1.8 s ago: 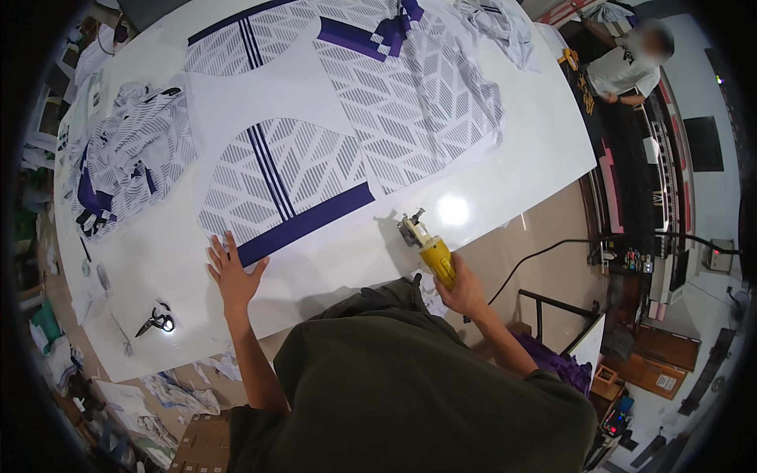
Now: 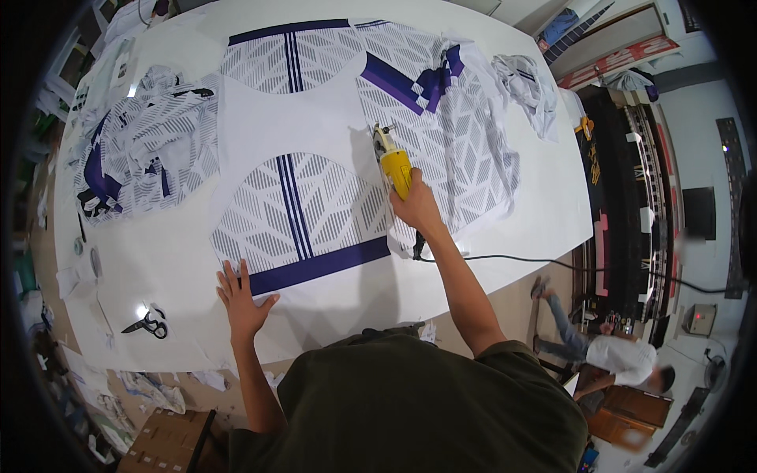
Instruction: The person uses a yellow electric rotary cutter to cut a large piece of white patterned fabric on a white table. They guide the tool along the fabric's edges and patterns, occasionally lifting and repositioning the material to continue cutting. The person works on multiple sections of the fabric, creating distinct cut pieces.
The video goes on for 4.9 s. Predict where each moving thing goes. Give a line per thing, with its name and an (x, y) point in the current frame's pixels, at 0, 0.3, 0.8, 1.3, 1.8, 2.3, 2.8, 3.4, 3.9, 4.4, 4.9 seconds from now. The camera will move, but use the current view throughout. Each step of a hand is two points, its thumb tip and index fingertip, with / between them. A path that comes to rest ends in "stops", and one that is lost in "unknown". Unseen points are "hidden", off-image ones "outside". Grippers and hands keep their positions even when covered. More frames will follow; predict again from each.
yellow electric rotary cutter: (394, 166) (385, 134) (373, 86) (443, 179) (510, 203) (430, 210) (416, 199) (417, 185) (413, 161) (404, 141) (393, 126)
patterned fabric sleeve section with navy cuffs: (293, 142) (293, 142) (293, 142) (298, 139) (346, 220) stops
left hand: (275, 298)/(241, 261) (277, 303)/(242, 266) (278, 302)/(242, 263) (277, 195)/(256, 171) (359, 242)/(336, 220) (356, 248)/(343, 205) (351, 249)/(346, 209) (350, 250)/(345, 209) stops
right hand: (394, 192)/(412, 176) (386, 157)/(403, 143) (370, 105)/(390, 94) (443, 191)/(444, 185) (502, 215)/(512, 211) (428, 237)/(446, 222) (410, 225)/(431, 212) (413, 211)/(433, 197) (416, 188)/(430, 172) (413, 166)/(424, 148) (404, 150)/(413, 128)

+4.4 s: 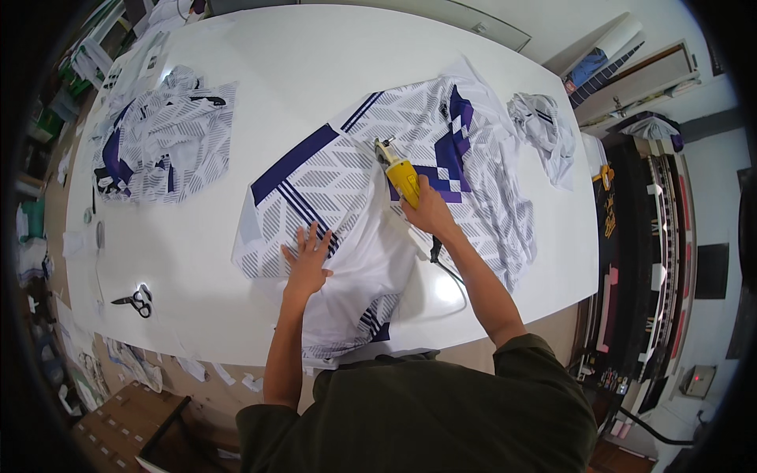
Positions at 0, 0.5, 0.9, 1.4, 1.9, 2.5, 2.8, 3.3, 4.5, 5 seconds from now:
yellow electric rotary cutter: (400, 175) (391, 158) (380, 145) (367, 133) (373, 99) (554, 219) (526, 224) (481, 195) (425, 377) (422, 370)
patterned fabric sleeve section with navy cuffs: (329, 242) (329, 242) (329, 242) (329, 242) (287, 281) (228, 296) stops
patterned jersey front panel with purple chevron: (455, 171) (455, 171) (455, 171) (455, 171) (455, 171) (399, 160) (364, 140) (347, 160) (331, 200) (331, 200)
left hand: (329, 277)/(329, 234) (329, 277)/(327, 235) (329, 279)/(328, 237) (329, 280)/(328, 237) (265, 278)/(244, 250) (311, 111)/(297, 88) (390, 173)/(379, 145) (312, 280)/(276, 230) (311, 316)/(290, 265) unknown
right hand: (405, 202)/(419, 184) (399, 184)/(411, 162) (391, 169)/(401, 147) (380, 155)/(387, 133) (374, 116)/(385, 113) (549, 225)/(550, 226) (524, 232)/(521, 233) (481, 209)/(479, 205) (416, 402)/(439, 389) (410, 391)/(432, 381)

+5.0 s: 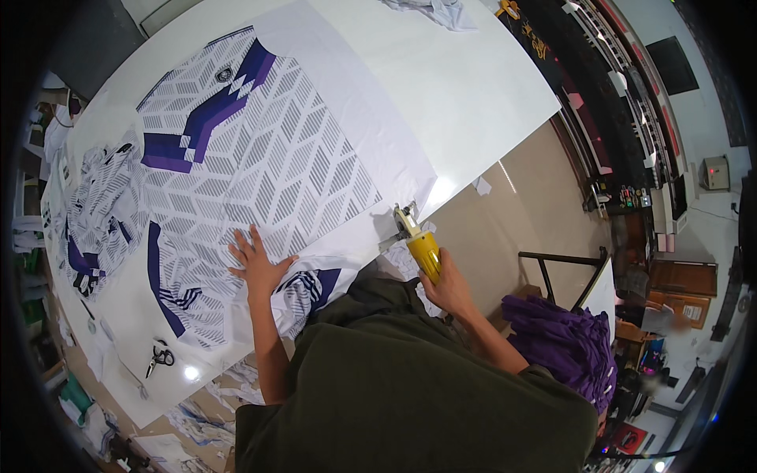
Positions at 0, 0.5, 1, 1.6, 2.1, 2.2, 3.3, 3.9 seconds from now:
yellow electric rotary cutter: (422, 246) (409, 216) (388, 180) (357, 125) (330, 85) (326, 80) (323, 52) (313, 52)
right hand: (425, 274)/(440, 252) (415, 244)/(429, 219) (397, 209)/(410, 186) (365, 150)/(377, 131) (338, 107)/(351, 94) (333, 100)/(347, 87) (344, 61)/(339, 47) (332, 63)/(329, 47)

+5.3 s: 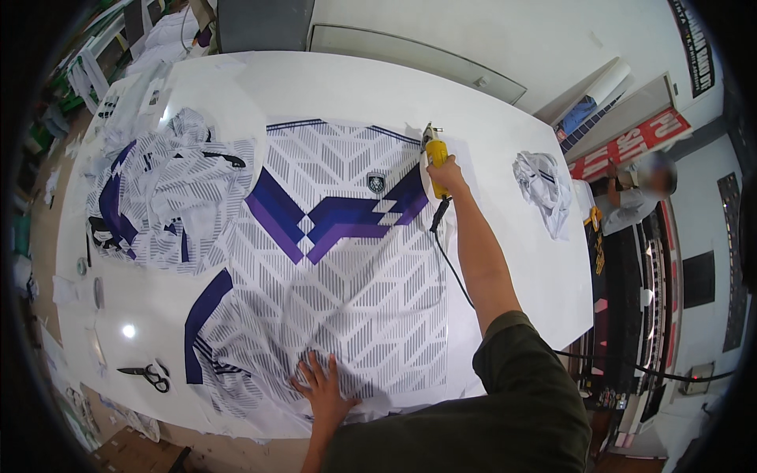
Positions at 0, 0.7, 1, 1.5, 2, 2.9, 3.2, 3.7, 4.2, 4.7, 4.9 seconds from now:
yellow electric rotary cutter: (435, 154) (513, 317) (497, 372) (470, 371) (469, 362) (464, 325) (459, 308) (453, 286) (442, 258) (431, 237) (425, 228)
patterned jersey front panel with purple chevron: (345, 266) (335, 273) (334, 307) (327, 315) stops
left hand: (360, 406)/(330, 358) (409, 298)/(390, 264) (357, 378)/(353, 331) (357, 383)/(355, 332) stops
right hand: (427, 167)/(450, 161) (507, 329)/(515, 325) (491, 392)/(505, 380) (466, 395)/(482, 379) (467, 383)/(482, 368) (462, 348)/(475, 336) (459, 332)/(472, 317) (457, 310)/(468, 295) (448, 282)/(458, 268) (440, 261)/(449, 246) (434, 252)/(442, 234)

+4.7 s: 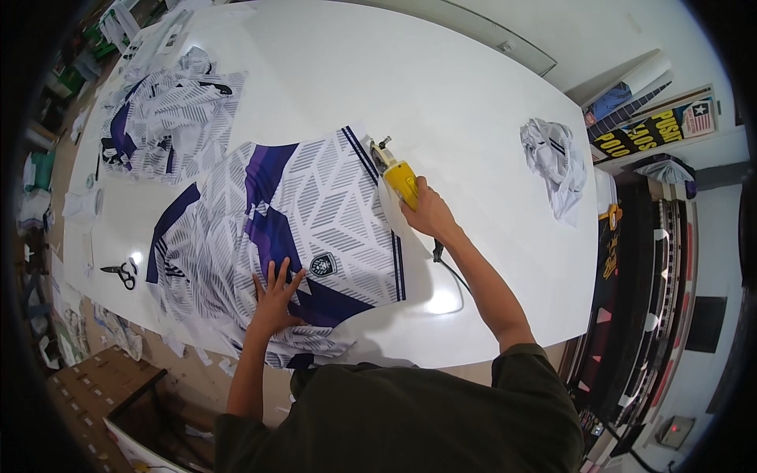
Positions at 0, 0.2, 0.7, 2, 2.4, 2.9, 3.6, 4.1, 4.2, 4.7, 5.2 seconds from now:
yellow electric rotary cutter: (399, 176) (394, 165) (379, 143) (490, 282) (490, 295) (462, 264) (402, 336) (399, 309) (400, 305) (408, 254) (417, 194)
patterned jersey front panel with purple chevron: (286, 242) (286, 242) (286, 242) (325, 250) (348, 103) (344, 104) (328, 138) (317, 166) stops
right hand: (404, 203)/(418, 190) (399, 192)/(414, 176) (387, 169)/(401, 150) (487, 293)/(492, 289) (481, 308)/(491, 303) (456, 286)/(471, 276) (393, 361)/(415, 348) (388, 332)/(410, 324) (389, 328)/(411, 320) (397, 279)/(421, 272) (407, 219)/(428, 214)

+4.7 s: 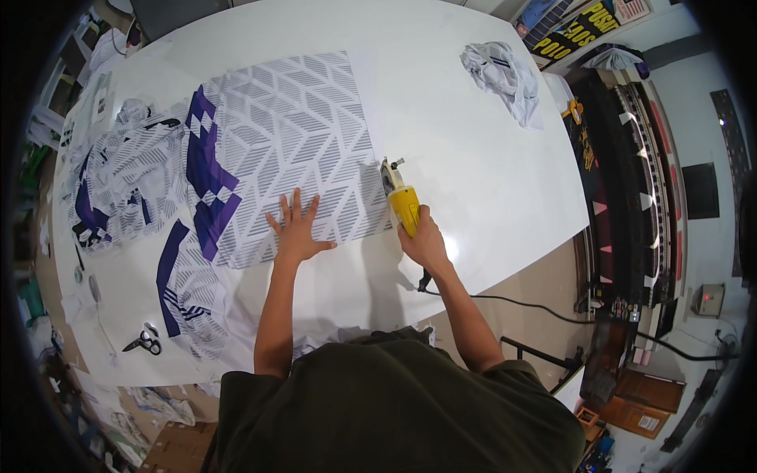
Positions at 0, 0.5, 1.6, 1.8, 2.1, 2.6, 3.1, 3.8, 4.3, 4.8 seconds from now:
yellow electric rotary cutter: (402, 201) (389, 144) (365, 59) (365, 50) (406, 92) (496, 194) (515, 212) (506, 215) (442, 237) (432, 280)
patterned fabric sleeve section with navy cuffs: (211, 303) (211, 303) (211, 303) (211, 303) (211, 303) (216, 313) (314, 230) (281, 153) (244, 244) (256, 262)
patterned jersey front panel with purple chevron: (286, 160) (286, 160) (286, 160) (286, 160) (281, 152) (154, 159) stops
left hand: (334, 251)/(314, 199) (334, 252)/(317, 201) (338, 256)/(321, 205) (331, 234)/(309, 191) (282, 190)/(277, 183) (181, 276)/(161, 297) (400, 194)/(388, 151) (294, 159)/(257, 145) (260, 279)/(223, 240) (371, 310)/(372, 288)
right hand: (402, 228)/(420, 214) (389, 170)/(406, 159) (363, 74)/(383, 64) (365, 66)/(383, 54) (406, 99)/(416, 100) (497, 199)/(498, 203) (515, 222)/(514, 224) (505, 225)/(505, 226) (448, 260)/(457, 243) (430, 305)/(445, 287)

